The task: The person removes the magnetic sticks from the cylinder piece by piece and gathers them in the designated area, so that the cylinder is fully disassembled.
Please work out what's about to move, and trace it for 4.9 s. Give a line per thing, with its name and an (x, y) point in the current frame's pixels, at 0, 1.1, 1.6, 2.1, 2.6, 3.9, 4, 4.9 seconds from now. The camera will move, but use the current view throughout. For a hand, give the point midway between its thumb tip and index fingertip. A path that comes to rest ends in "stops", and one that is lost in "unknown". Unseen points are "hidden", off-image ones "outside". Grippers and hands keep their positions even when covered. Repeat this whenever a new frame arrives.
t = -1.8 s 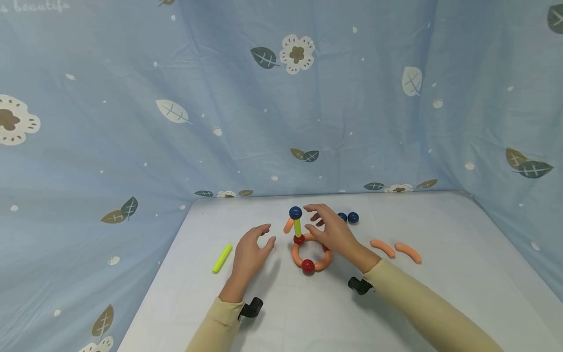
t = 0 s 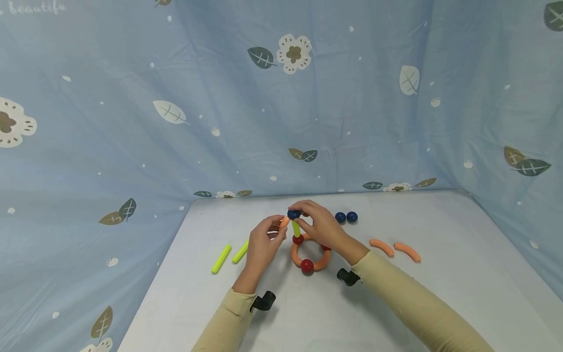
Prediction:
curved orange magnetic stick: (284, 224) (276, 234) (261, 249) (254, 253) (254, 253) hidden hidden (250, 255)
left hand: (284, 225) (276, 233) (260, 248) (255, 251) (255, 253) (256, 246) (259, 244) (291, 228)

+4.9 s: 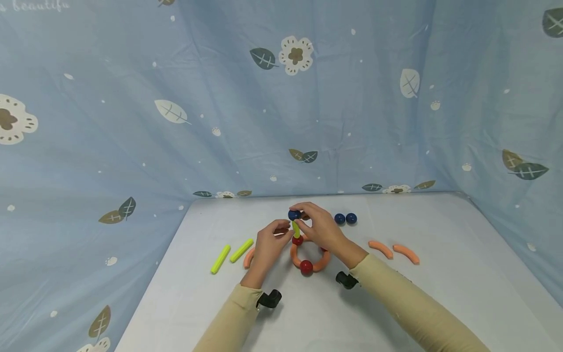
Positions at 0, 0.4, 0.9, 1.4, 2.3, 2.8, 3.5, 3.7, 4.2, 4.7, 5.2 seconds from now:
blue magnetic ball: (294, 215) (294, 215) (300, 213) (319, 211) (327, 217) stops
right hand: (291, 218) (291, 218) (298, 215) (316, 212) (325, 219) (326, 220) (326, 220) (325, 220) (325, 220) (321, 224) (313, 229)

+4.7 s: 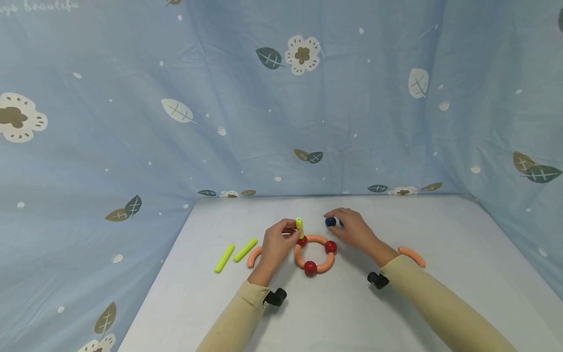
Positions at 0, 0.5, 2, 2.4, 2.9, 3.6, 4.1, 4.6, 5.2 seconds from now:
straight yellow-green magnetic stick: (300, 228) (300, 228) (299, 228) (299, 229) (301, 228) (302, 229) (301, 230) (301, 229) (317, 228)
left hand: (298, 230) (295, 238) (299, 240) stops
right hand: (326, 225) (318, 230) (297, 229) (296, 230) (297, 230) (299, 230) (299, 231) (299, 230) (314, 230)

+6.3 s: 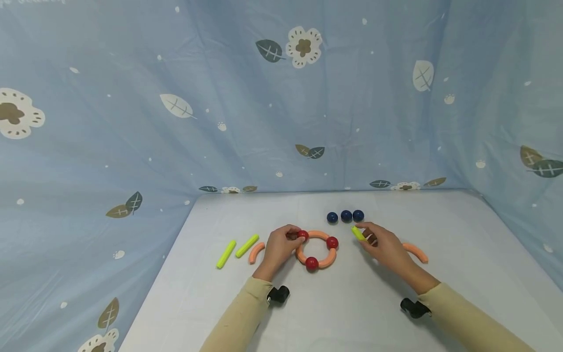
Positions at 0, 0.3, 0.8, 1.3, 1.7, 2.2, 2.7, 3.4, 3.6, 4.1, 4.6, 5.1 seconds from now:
left hand: (301, 237) (301, 237) (301, 237) (301, 237) (301, 236) (301, 237) (299, 238) (298, 245) (302, 252) (309, 263) (312, 265) (313, 266)
right hand: (359, 236) (360, 239) (362, 242) (362, 242) (362, 241) (360, 241) (349, 251) (332, 260) (328, 262) (321, 265) stops

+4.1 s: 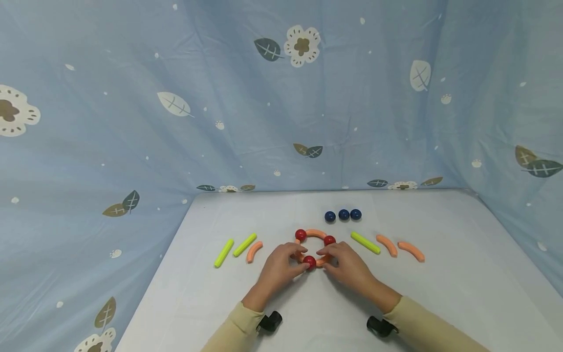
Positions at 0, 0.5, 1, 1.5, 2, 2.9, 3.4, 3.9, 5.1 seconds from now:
left hand: (307, 262) (310, 264) (310, 265) (308, 265) (309, 267) (311, 270) (308, 268) (297, 262) (293, 250)
right hand: (319, 263) (316, 267) (316, 267) (320, 265) (321, 261) (321, 253) (321, 253) (320, 256) (306, 269)

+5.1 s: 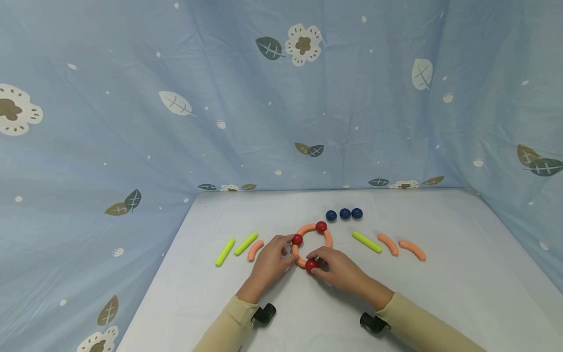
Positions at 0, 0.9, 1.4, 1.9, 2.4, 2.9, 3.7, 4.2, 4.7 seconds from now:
red magnetic ball: (311, 265) (312, 265) (312, 266) (318, 269) (332, 263) (342, 248) (342, 224) stops
right hand: (307, 268) (308, 269) (309, 271) (315, 273) (328, 266) (339, 251) (339, 226) stops

